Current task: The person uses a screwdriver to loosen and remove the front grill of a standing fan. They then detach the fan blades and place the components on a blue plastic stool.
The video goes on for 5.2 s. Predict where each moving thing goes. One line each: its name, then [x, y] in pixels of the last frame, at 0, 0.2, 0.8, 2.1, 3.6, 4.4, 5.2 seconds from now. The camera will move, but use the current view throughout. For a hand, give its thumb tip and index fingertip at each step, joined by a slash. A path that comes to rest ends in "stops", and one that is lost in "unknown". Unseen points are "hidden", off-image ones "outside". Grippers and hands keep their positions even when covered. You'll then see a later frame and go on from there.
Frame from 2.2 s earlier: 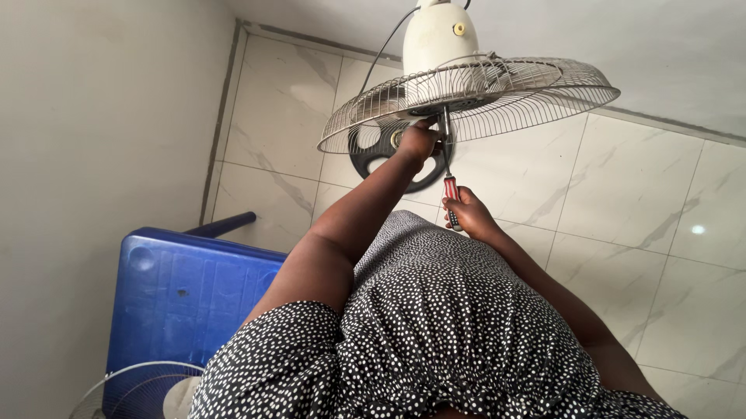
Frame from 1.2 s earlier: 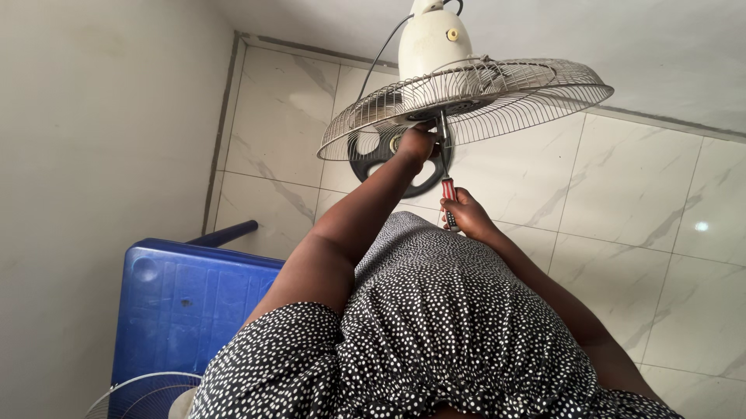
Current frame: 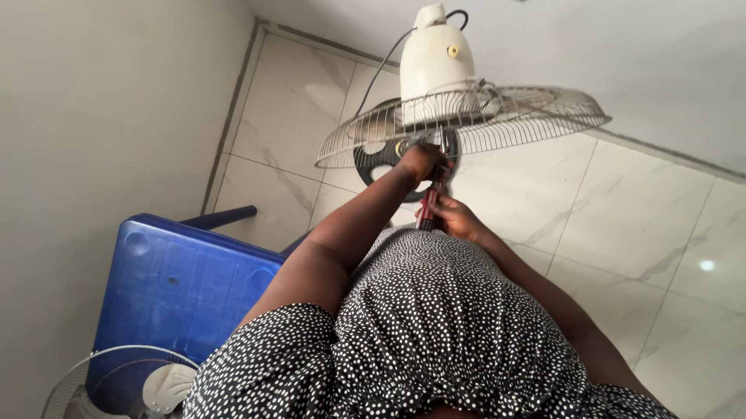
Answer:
red-handled screwdriver: [432, 190] [433, 193] [458, 189] [462, 188] [451, 188] [455, 187] [454, 179]
left hand: [442, 152]/[448, 156] [437, 162]/[440, 151] [436, 140]/[442, 140] [438, 141]/[445, 134] [447, 142]/[449, 129] [451, 137]/[456, 138] [452, 131]/[457, 137]
right hand: [434, 202]/[422, 200] [428, 210]/[421, 206] [460, 207]/[456, 196] [458, 207]/[465, 193] [449, 197]/[441, 193] [443, 197]/[448, 196] [445, 190]/[448, 183]

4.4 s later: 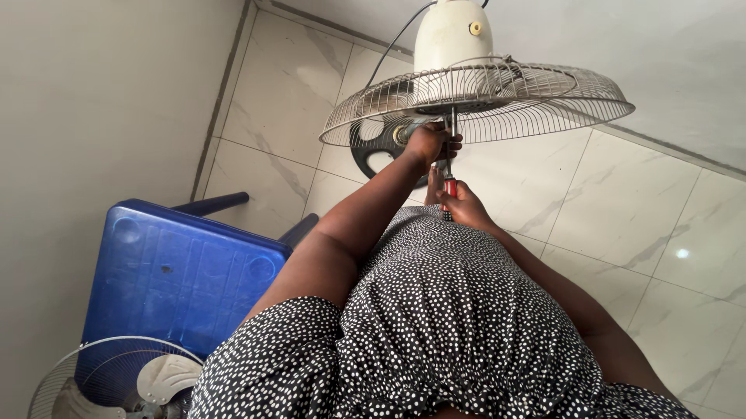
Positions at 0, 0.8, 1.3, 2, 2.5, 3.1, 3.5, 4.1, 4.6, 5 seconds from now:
red-handled screwdriver: [450, 180] [450, 173] [455, 173] [457, 176] [457, 169] [459, 168] [459, 167] [459, 165] [458, 157] [456, 157]
left hand: [448, 129]/[453, 130] [450, 123]/[454, 129] [443, 124]/[447, 123] [453, 126]/[454, 123] [446, 122]/[448, 111] [448, 121]/[450, 110] [452, 119]/[453, 112] [452, 117]/[454, 110] [455, 118]/[456, 124] [453, 115]/[457, 118]
right hand: [438, 191]/[441, 190] [440, 184]/[443, 177] [468, 186]/[445, 183] [456, 193]/[454, 180] [456, 188]/[457, 177] [458, 187]/[460, 176] [456, 186]/[458, 174] [456, 184]/[460, 172] [449, 183]/[466, 162] [469, 169]/[446, 169]

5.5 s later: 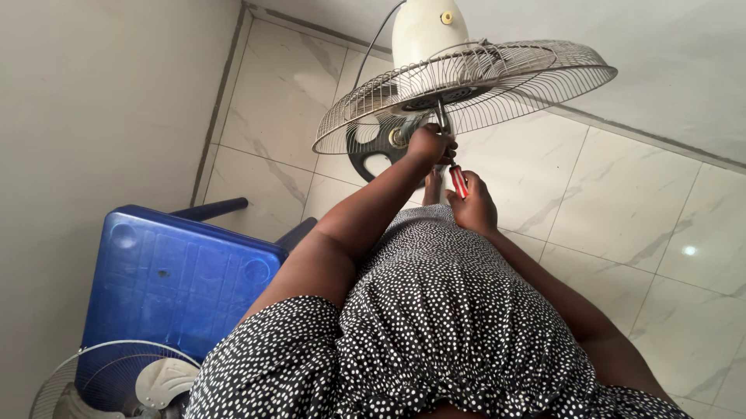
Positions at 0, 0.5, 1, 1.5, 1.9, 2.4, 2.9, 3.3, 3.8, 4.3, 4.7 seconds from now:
red-handled screwdriver: [455, 169] [455, 173] [446, 175] [448, 177] [449, 176] [447, 181] [446, 181] [448, 179] [449, 179] [458, 190] [457, 184]
left hand: [451, 136]/[449, 136] [449, 132]/[452, 132] [432, 124]/[441, 121] [434, 125]/[440, 117] [437, 120]/[443, 117] [436, 123]/[440, 120] [436, 124]/[441, 121] [435, 125]/[440, 120] [437, 124]/[442, 121] [428, 122]/[433, 123] [423, 126]/[438, 124]
right hand: [449, 193]/[466, 174] [456, 193]/[454, 178] [455, 192]/[440, 183] [460, 189]/[442, 190] [450, 190]/[445, 190] [449, 193]/[441, 194] [458, 191]/[443, 194] [447, 196]/[445, 199] [447, 196]/[447, 199] [460, 211]/[460, 208] [458, 203]/[459, 202]

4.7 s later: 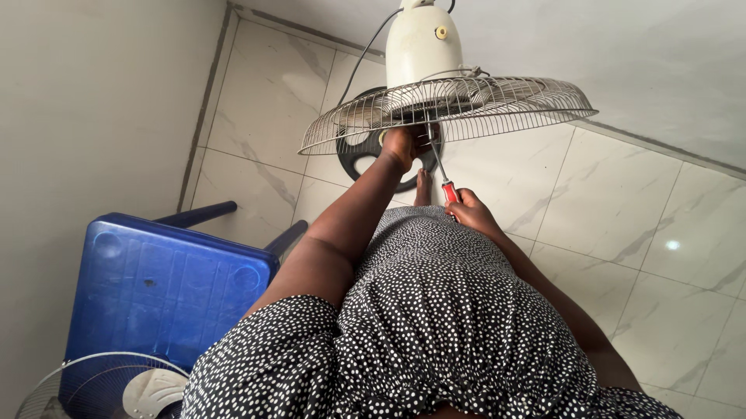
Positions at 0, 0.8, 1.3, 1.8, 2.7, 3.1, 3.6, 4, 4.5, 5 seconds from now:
red-handled screwdriver: [448, 184] [447, 180] [445, 179] [443, 180] [434, 181] [429, 183] [423, 182] [421, 184] [426, 184] [417, 185]
left hand: [414, 125]/[429, 123] [421, 126]/[428, 124] [419, 126]/[427, 125] [416, 123]/[427, 124] [429, 134]/[433, 133] [427, 132]/[432, 129] [422, 135]/[427, 133] [416, 136]/[422, 129] [413, 130]/[417, 125] [413, 129]/[417, 129]
right hand: [448, 203]/[449, 202] [448, 198]/[447, 197] [445, 199]/[445, 197] [443, 198]/[441, 198] [431, 204]/[442, 193] [432, 197]/[424, 197] [436, 193]/[419, 191] [417, 202]/[423, 194] [414, 208]/[430, 189] [424, 205]/[408, 198]

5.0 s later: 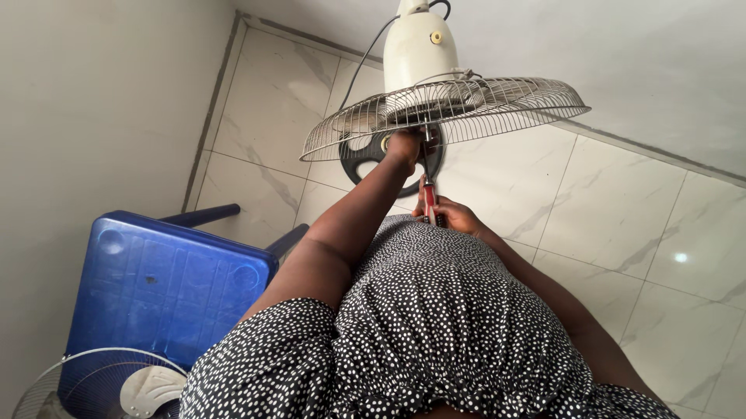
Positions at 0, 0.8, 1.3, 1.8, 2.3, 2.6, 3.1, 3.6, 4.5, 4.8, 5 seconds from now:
red-handled screwdriver: [428, 185] [437, 182] [451, 188] [504, 208] [529, 148] [489, 157] [468, 177] [454, 181] [487, 171] [512, 167] [540, 155]
wire fan grill with open centre ring: [437, 113] [437, 113] [437, 113] [437, 113] [424, 129] [412, 131] [409, 115] [394, 118] [422, 158] [431, 156] [430, 147]
left hand: [423, 129]/[428, 129] [422, 120]/[428, 125] [416, 125]/[423, 130] [416, 129]/[415, 126] [412, 129]/[415, 136] [403, 138]/[409, 143] [413, 141]/[411, 144] [420, 137]/[418, 142] [394, 160]/[399, 156] [373, 153]/[376, 153] [355, 146]/[361, 151]
right hand: [434, 205]/[419, 198] [429, 206]/[435, 189] [450, 213]/[462, 195] [484, 212]/[498, 209] [520, 153]/[545, 137] [502, 151]/[515, 148] [477, 166]/[492, 162] [469, 169]/[475, 158] [496, 172]/[506, 157] [516, 158]/[527, 157] [539, 146]/[549, 145]

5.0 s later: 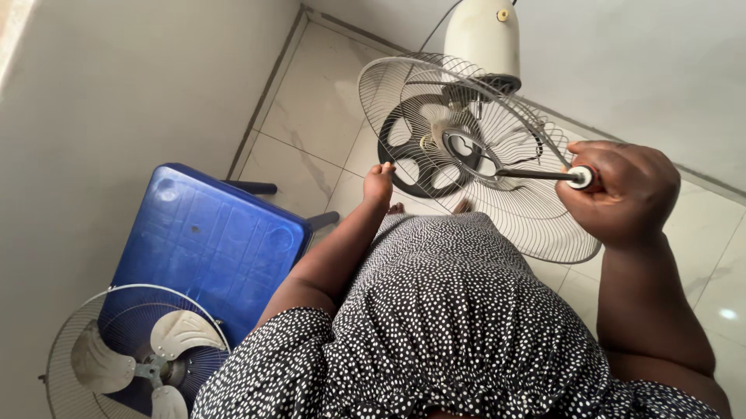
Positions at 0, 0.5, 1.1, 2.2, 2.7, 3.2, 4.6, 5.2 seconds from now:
red-handled screwdriver: [571, 177] [685, 175] [698, 143] [375, 132] [268, 138] [144, 88] [123, 124] [127, 132]
wire fan grill with open centre ring: [469, 150] [472, 136] [455, 126] [264, 211] [195, 225] [122, 206] [107, 225] [102, 230]
left hand: [389, 163]/[394, 168] [390, 155]/[397, 161] [338, 170]/[347, 169] [183, 328]/[188, 316] [122, 343]/[131, 331] [76, 329]/[86, 319] [62, 332]/[71, 324] [57, 320]/[74, 315]
right hand: [571, 169]/[582, 168] [633, 171]/[656, 171] [633, 145]/[664, 141] [363, 156]/[374, 150] [268, 164]/[272, 156] [157, 117]/[159, 108] [141, 149]/[135, 140] [142, 157]/[134, 139]

